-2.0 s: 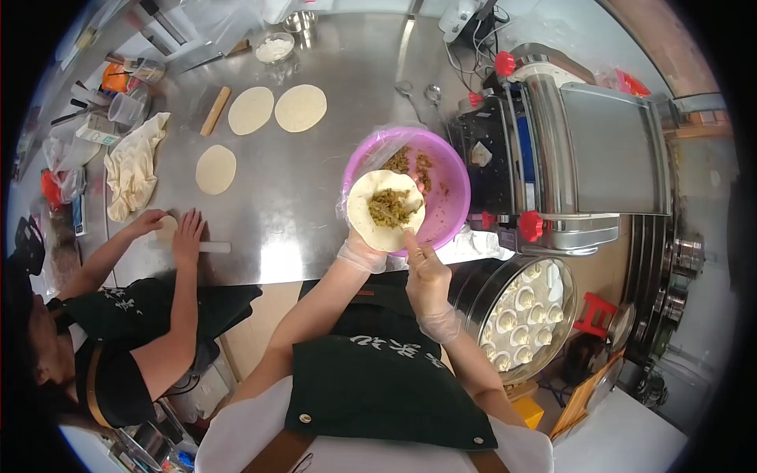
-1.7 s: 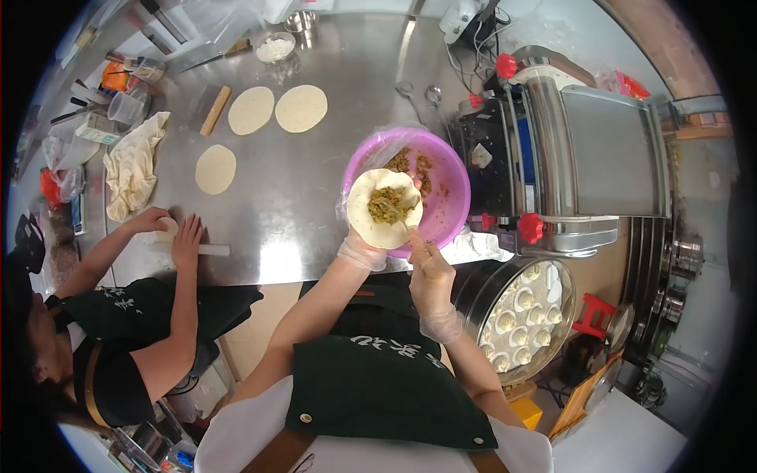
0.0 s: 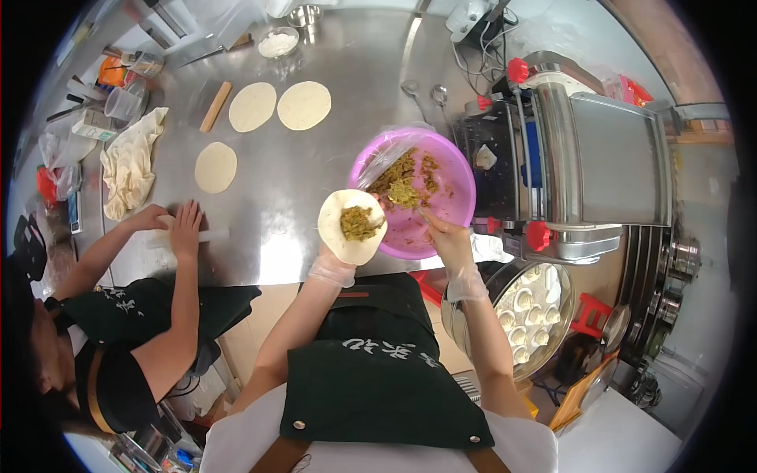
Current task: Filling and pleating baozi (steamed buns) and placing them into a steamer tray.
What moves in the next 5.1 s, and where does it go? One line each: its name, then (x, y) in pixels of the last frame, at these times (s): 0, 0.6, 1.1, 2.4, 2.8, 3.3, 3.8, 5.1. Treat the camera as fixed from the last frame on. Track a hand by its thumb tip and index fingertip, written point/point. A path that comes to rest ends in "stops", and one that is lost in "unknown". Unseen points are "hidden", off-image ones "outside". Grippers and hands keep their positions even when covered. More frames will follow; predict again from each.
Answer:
dough wrapper with filling (baozi): (352, 226) (405, 205) (404, 209) (399, 210) (392, 208) (343, 227) (339, 234) (387, 208)
metal spoon: (416, 208) (436, 218) (432, 219) (434, 226) (430, 219) (437, 196) (411, 208) (409, 222)
left hand: (375, 214)/(365, 199) (396, 174)/(424, 173) (396, 180)/(422, 178) (392, 179)/(414, 176) (380, 183)/(406, 176) (332, 202)/(354, 194) (331, 208)/(345, 208) (372, 182)/(401, 171)
right hand: (428, 230)/(423, 212) (438, 261)/(443, 226) (435, 249)/(439, 223) (445, 263)/(441, 231) (441, 252)/(439, 224) (446, 202)/(448, 193) (425, 218)/(420, 218) (424, 257)/(420, 227)

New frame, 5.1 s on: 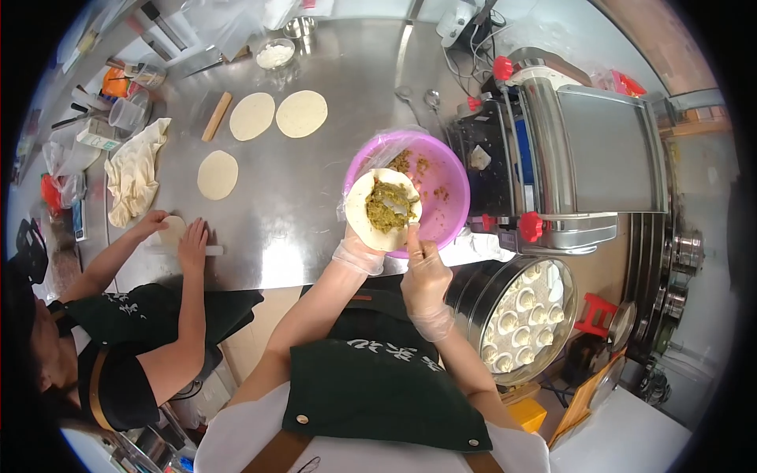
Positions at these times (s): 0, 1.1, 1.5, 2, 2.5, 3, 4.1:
dough wrapper with filling (baozi): (383, 208) (391, 202) (391, 201) (380, 205) (332, 223) (333, 226) (375, 198)
metal spoon: (405, 221) (425, 212) (417, 211) (451, 202) (424, 211) (391, 216) (400, 221)
left hand: (368, 183)/(395, 172) (373, 177)/(404, 164) (372, 177)/(403, 163) (365, 180)/(393, 168) (315, 202)/(337, 188) (315, 207)/(337, 194) (359, 174)/(381, 163)
right hand: (421, 255)/(415, 225) (427, 256)/(428, 222) (425, 254)/(429, 220) (452, 233)/(455, 204) (428, 221)/(422, 210) (399, 222)/(392, 214) (412, 256)/(409, 228)

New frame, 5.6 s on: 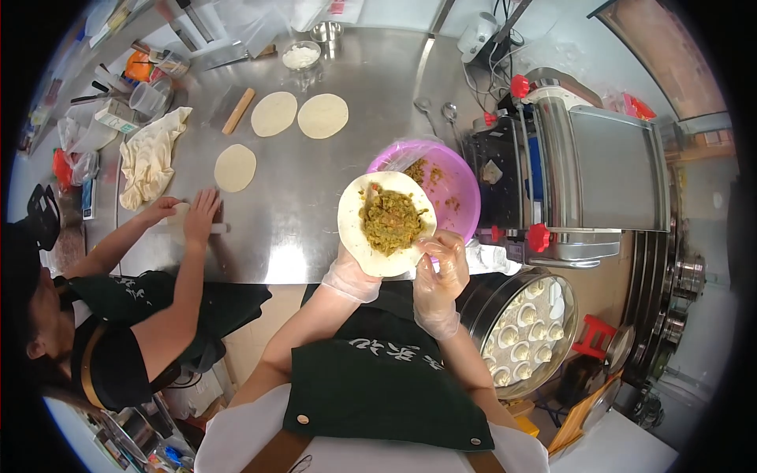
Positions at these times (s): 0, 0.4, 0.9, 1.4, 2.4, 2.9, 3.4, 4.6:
dough wrapper with filling (baozi): (387, 222) (387, 230) (389, 231) (397, 231) (408, 234) (412, 233) (415, 233) (419, 236)
left hand: (362, 200)/(394, 188) (365, 208)/(393, 196) (370, 209)/(400, 198) (384, 206)/(414, 199) (423, 248)/(424, 214) (425, 244)/(429, 216) (432, 231)/(436, 219) (435, 234)/(444, 216)
right hand: (421, 252)/(423, 248) (420, 257)/(430, 252) (425, 258)/(434, 243) (437, 257)/(439, 236) (438, 258)/(443, 241) (436, 259)/(440, 243) (439, 251)/(441, 236) (438, 247)/(446, 230)

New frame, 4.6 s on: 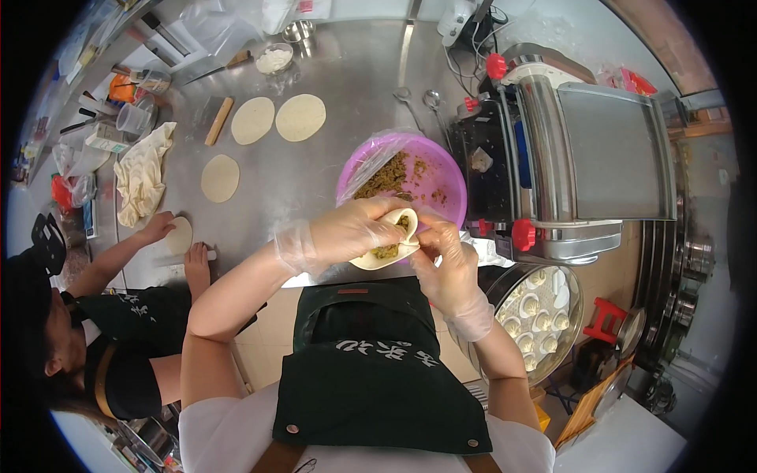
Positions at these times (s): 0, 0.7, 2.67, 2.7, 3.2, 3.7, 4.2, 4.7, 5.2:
dough wrapper with filling (baozi): (389, 239) (380, 222) (384, 229) (385, 230) (389, 232) (395, 233) (406, 226) (403, 227) (392, 235)
left hand: (404, 237)/(417, 215) (387, 216)/(398, 197) (393, 228)/(398, 196) (395, 229)/(398, 197) (392, 232)/(408, 202) (396, 233)/(414, 197) (405, 237)/(413, 199) (405, 241)/(411, 200) (359, 199)/(404, 203)

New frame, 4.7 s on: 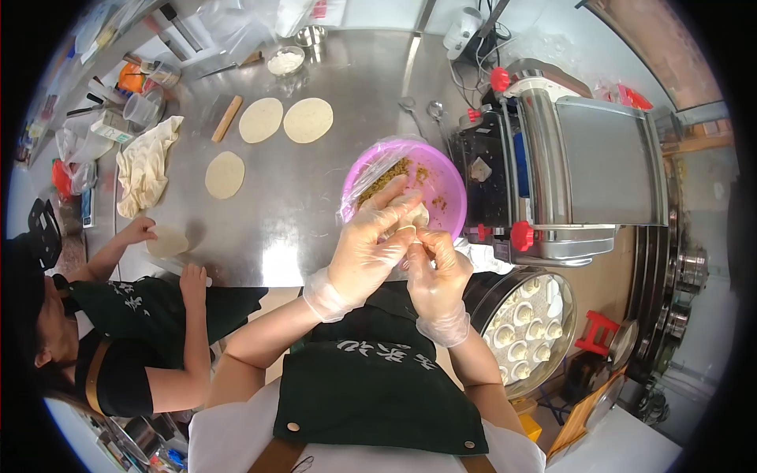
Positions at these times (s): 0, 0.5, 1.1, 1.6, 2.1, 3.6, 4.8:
dough wrapper with filling (baozi): (410, 225) (401, 232) (399, 273) (440, 258) (439, 273) (324, 258) (325, 260)
left hand: (412, 238)/(419, 199) (371, 195)/(412, 202) (441, 203)/(445, 258) (410, 205)/(470, 230) (423, 223)/(470, 241) (302, 273)/(308, 239) (299, 271)/(309, 241)
right hand: (411, 245)/(419, 228) (419, 239)/(426, 230) (428, 290)/(420, 281) (449, 278)/(453, 259) (453, 284)/(462, 272) (329, 261)/(346, 235) (340, 252)/(340, 235)

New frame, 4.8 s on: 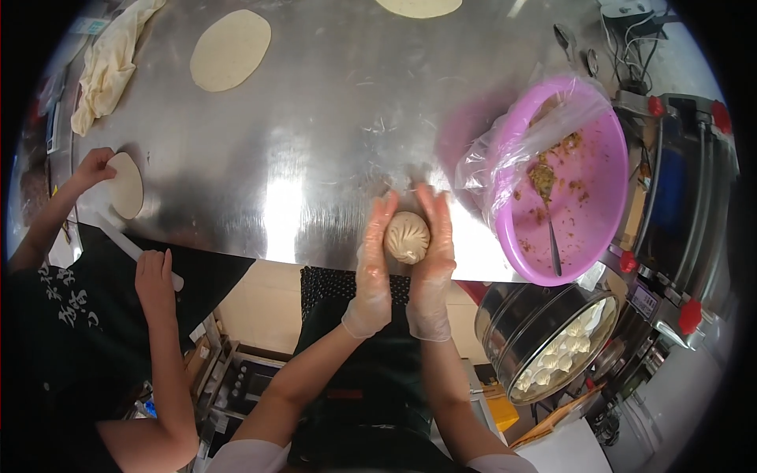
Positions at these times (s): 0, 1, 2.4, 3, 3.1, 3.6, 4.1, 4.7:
left hand: (371, 271)/(380, 193) (371, 264)/(385, 195) (349, 253)/(332, 204) (423, 270)/(403, 204) (424, 265)/(410, 203) (429, 261)/(427, 240) (427, 262)/(429, 239) (434, 280)/(413, 208)
right hand: (456, 242)/(435, 194) (452, 262)/(440, 204) (519, 226)/(504, 206) (475, 296)/(480, 262) (458, 286)/(461, 256) (446, 275)/(444, 247) (452, 278)/(447, 253) (461, 276)/(470, 234)

